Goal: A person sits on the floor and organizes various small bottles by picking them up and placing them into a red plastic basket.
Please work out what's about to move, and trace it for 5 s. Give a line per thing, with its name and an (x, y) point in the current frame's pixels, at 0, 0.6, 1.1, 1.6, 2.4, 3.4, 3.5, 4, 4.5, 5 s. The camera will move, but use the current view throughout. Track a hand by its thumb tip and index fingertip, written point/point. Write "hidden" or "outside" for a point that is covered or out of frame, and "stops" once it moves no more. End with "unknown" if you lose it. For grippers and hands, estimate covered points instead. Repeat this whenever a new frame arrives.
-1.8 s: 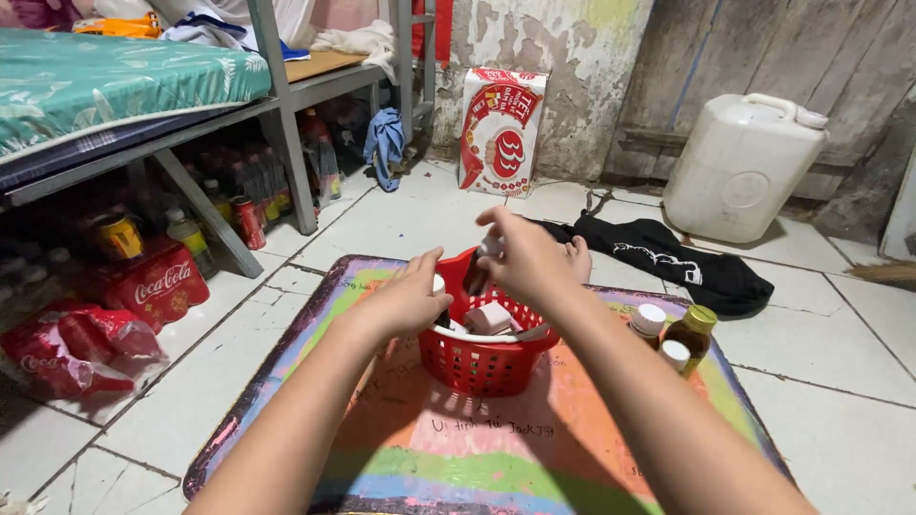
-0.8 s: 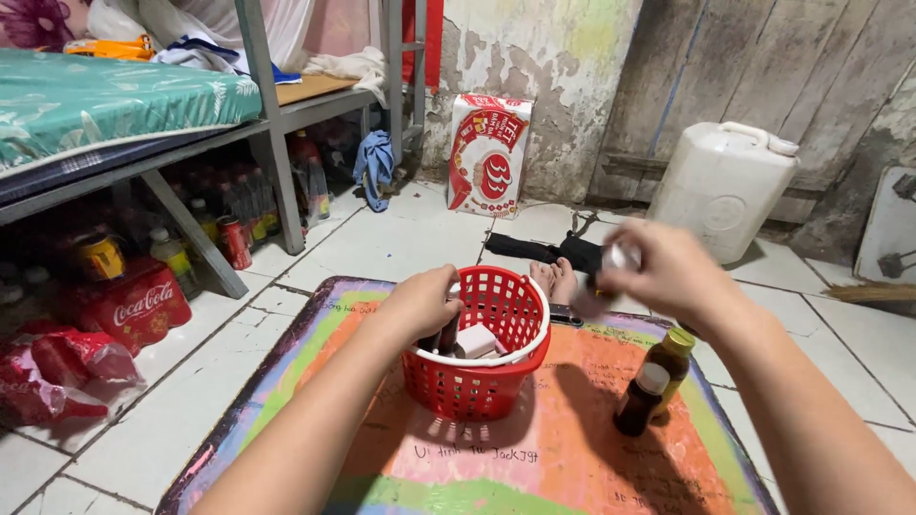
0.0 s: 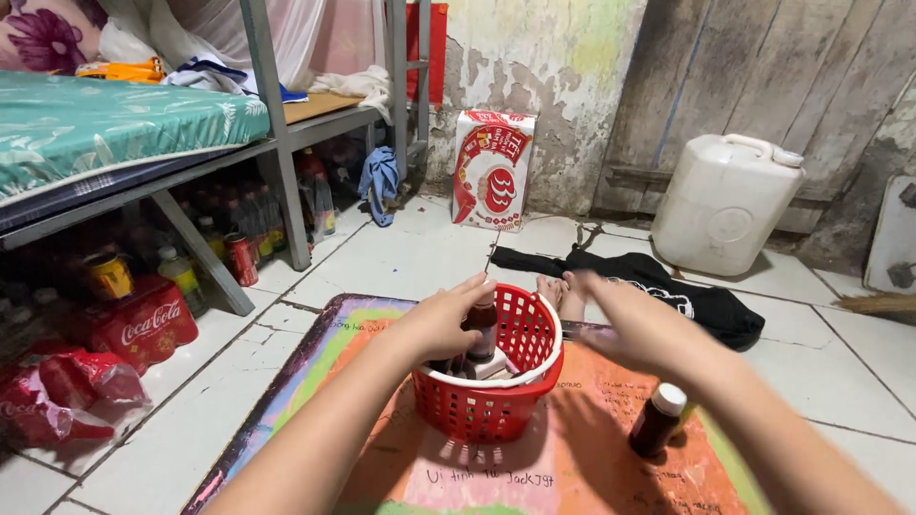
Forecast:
brown bottle with yellow label and gold cap: (675, 398) (675, 398) (675, 398) (675, 398) (520, 319) (485, 338) (488, 337) (492, 335) (529, 301) (655, 383)
small brown bottle with white cap: (657, 421) (631, 380) (510, 339) (515, 333) hidden (584, 307) (602, 326) (597, 382) stops
left hand: (473, 338)/(491, 286) (472, 323)/(489, 289) (475, 321)/(486, 288) (478, 325)/(487, 290) (462, 328)/(490, 293) (491, 335)/(483, 308) (492, 335)/(483, 309) (499, 336)/(491, 306) (495, 344)/(491, 292) (482, 331)/(484, 307)
right hand: (590, 346)/(581, 297) (659, 355)/(639, 345) (516, 317)/(516, 296) (612, 336)/(614, 299) (528, 306)/(537, 276) (608, 281)/(627, 256) (623, 293)/(641, 276) (585, 339)/(590, 328) (551, 284)/(560, 256) (651, 362)/(654, 331)

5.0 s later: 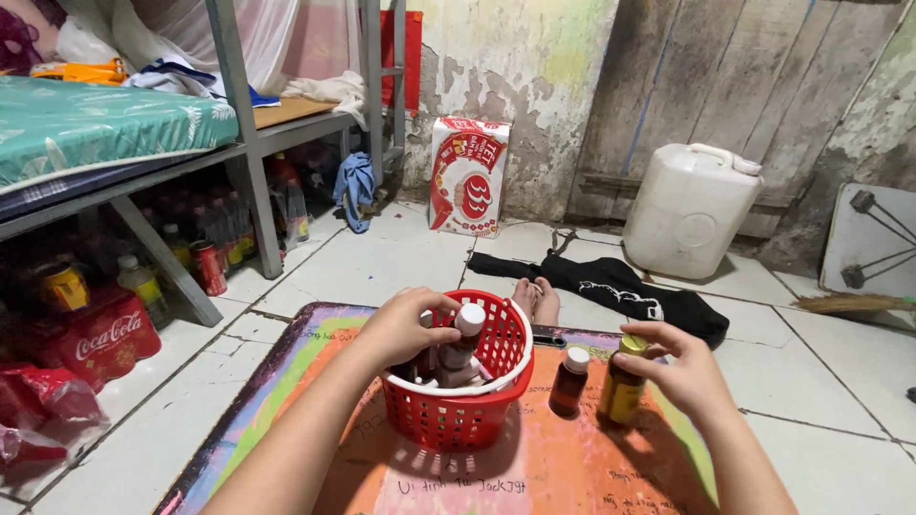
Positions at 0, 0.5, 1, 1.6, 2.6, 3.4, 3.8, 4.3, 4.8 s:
larger brown bottle with white cap and pale label: (461, 340) (450, 331) (561, 304) (662, 384) (658, 383) (657, 388) (650, 393) (658, 384) (665, 376)
small dark bottle with white cap: (428, 353) (424, 356) (428, 349) (435, 345) hidden (621, 402) (621, 402) (621, 402) (619, 378)
small dark bottle with white cap: hidden hidden (405, 367) (407, 360) (407, 360) (409, 366) (485, 377) (571, 390) (646, 401)
left hand: (453, 336)/(455, 311) (435, 336)/(453, 317) (437, 328)/(442, 302) (437, 327)/(440, 309) (628, 405)/(621, 397) (416, 353)/(395, 351) (424, 333)/(430, 329) (688, 398)/(695, 387) (650, 399)/(632, 375)
right hand: (620, 361)/(622, 330) (490, 308)/(485, 268) (595, 282)/(628, 243) (659, 364)/(711, 318) (699, 370)/(649, 348) (689, 363)/(651, 361) (688, 366)/(649, 362) (696, 367)/(656, 368) (700, 366)/(654, 359)

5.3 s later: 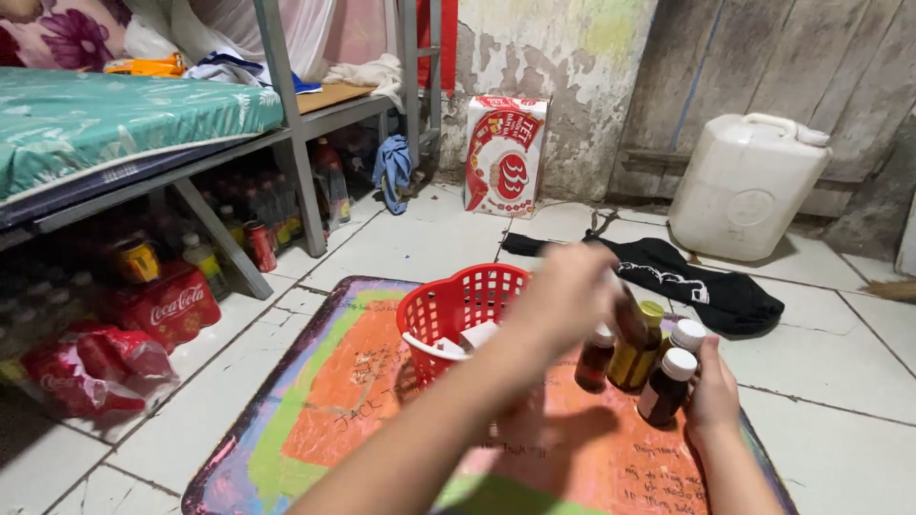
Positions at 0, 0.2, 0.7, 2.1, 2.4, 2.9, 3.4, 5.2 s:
brown bottle with yellow label and gold cap: (635, 349) (635, 349) (635, 349) (635, 349) (635, 349) (635, 349) (635, 349) (490, 300)
small brown bottle with white cap: (594, 359) (594, 359) (594, 359) (594, 359) (592, 352) (520, 256) (478, 303) (475, 298)
small dark bottle with white cap: (624, 309) (498, 251) (431, 332) hidden (428, 325) hidden hidden hidden
small dark bottle with white cap: (666, 388) (666, 388) (663, 382) (460, 315) (461, 314) (458, 322) stops
left hand: (600, 291)/(600, 282) (496, 237)/(492, 220) (434, 302)/(430, 288) (468, 298)/(459, 289) (469, 295)/(458, 293) (459, 289)/(471, 258) (459, 298)/(481, 274) (484, 318)/(485, 277)
right hand: (719, 340)/(690, 337) (719, 344)/(707, 336) (661, 355)/(678, 342) (559, 280)/(556, 264) (608, 344)/(604, 323) (537, 254)/(546, 230) (551, 286)/(547, 275) unknown

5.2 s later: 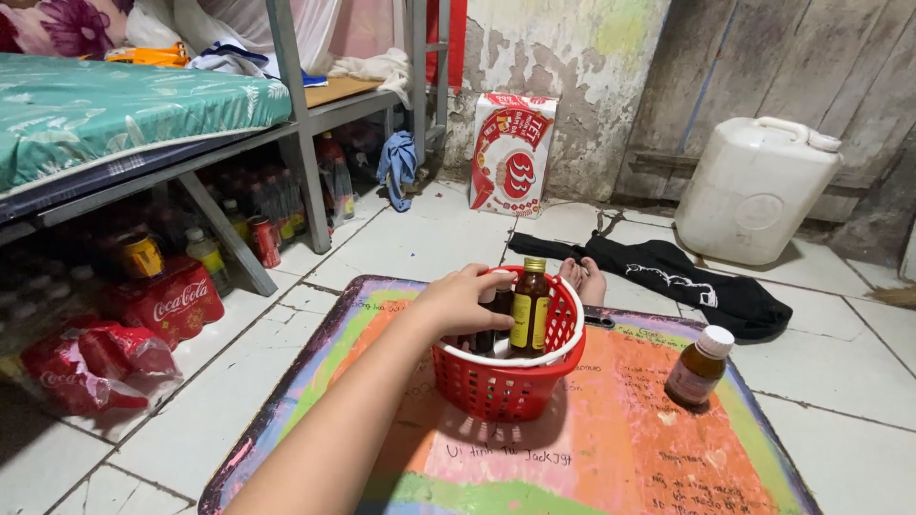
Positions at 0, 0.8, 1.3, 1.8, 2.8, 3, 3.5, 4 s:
brown bottle with yellow label and gold cap: (530, 308) (528, 309) (530, 308) (531, 312) (538, 315) (544, 311) (654, 273) (627, 352)
larger brown bottle with white cap and pale label: (698, 368) (698, 368) (698, 368) (698, 321) (507, 323) stops
left hand: (513, 323)/(511, 281) (513, 321)/(513, 281) (510, 323)/(513, 280) (475, 314)/(507, 286) (513, 325)/(503, 293) stops

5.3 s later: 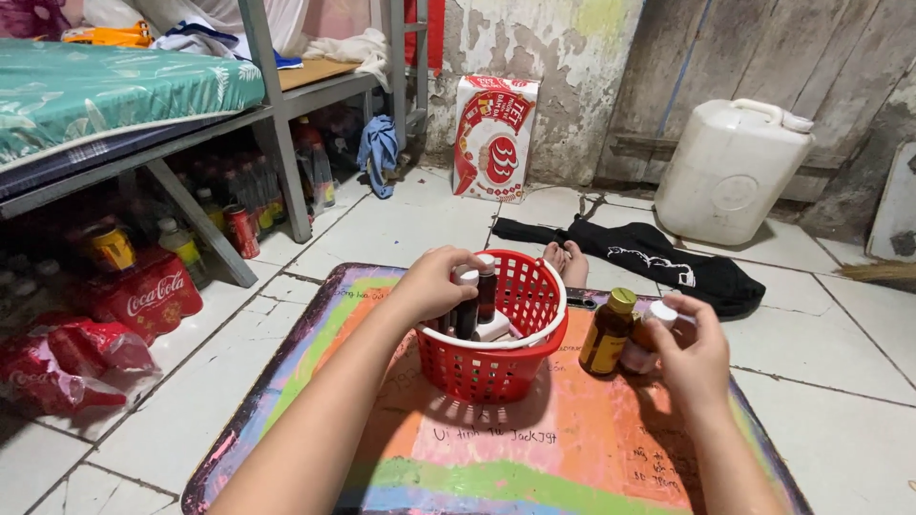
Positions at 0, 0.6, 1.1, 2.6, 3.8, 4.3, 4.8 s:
larger brown bottle with white cap and pale label: (647, 339) (668, 343) stops
small brown bottle with white cap: (485, 289) (485, 289) (485, 289) (484, 305) (678, 381) (676, 380) (669, 382)
small dark bottle with white cap: hidden (431, 314) (431, 314) (433, 321) (627, 368) (591, 311) (552, 251)
small dark bottle with white cap: (465, 306) (629, 255) hidden (658, 366) stops
left hand: (473, 296)/(481, 271) (638, 252)/(649, 212) (656, 361)/(657, 348) (464, 286)/(451, 264) (624, 354)/(622, 325) (667, 379)/(634, 342) (559, 231)/(532, 214)
right hand: (646, 326)/(668, 298) (715, 328)/(658, 319) (725, 328)/(666, 324) (507, 284)/(517, 266) (695, 366)/(690, 335) (659, 393)/(688, 329) (664, 376)/(672, 352)

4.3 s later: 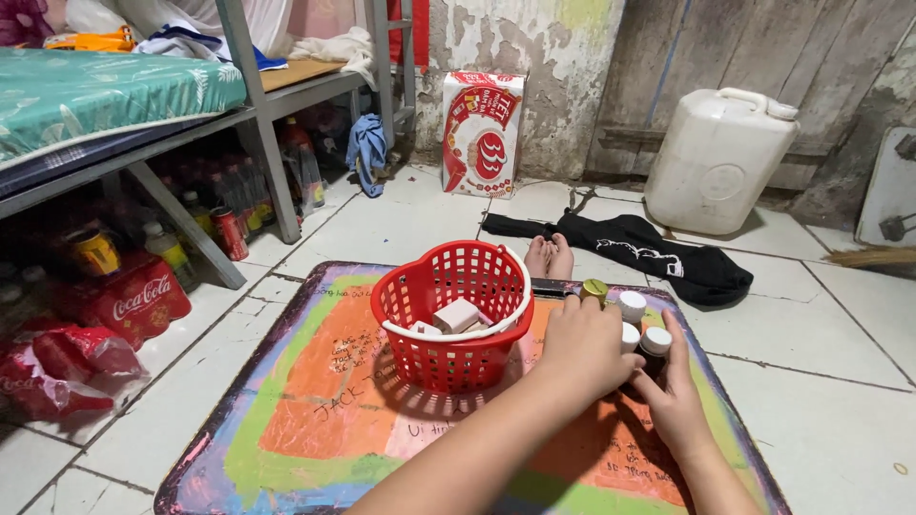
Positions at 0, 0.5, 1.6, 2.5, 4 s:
brown bottle with yellow label and gold cap: (593, 296) (593, 296) (593, 296) (593, 296) (571, 317)
small brown bottle with white cap: (648, 362) (642, 364) (424, 294) stops
small dark bottle with white cap: (543, 294) (502, 235) (400, 295) (414, 309) (406, 310)
small dark bottle with white cap: (624, 348) (624, 348) (624, 348) (571, 360) (446, 278)
left hand: (638, 361)/(607, 326) (518, 216)/(492, 201) (421, 289)/(414, 263) (440, 276)/(438, 270) (440, 282)/(457, 256)
right hand: (633, 376)/(661, 311) (638, 359)/(647, 335) (421, 294)/(424, 264) (573, 360)/(577, 326) (571, 317)/(578, 271)

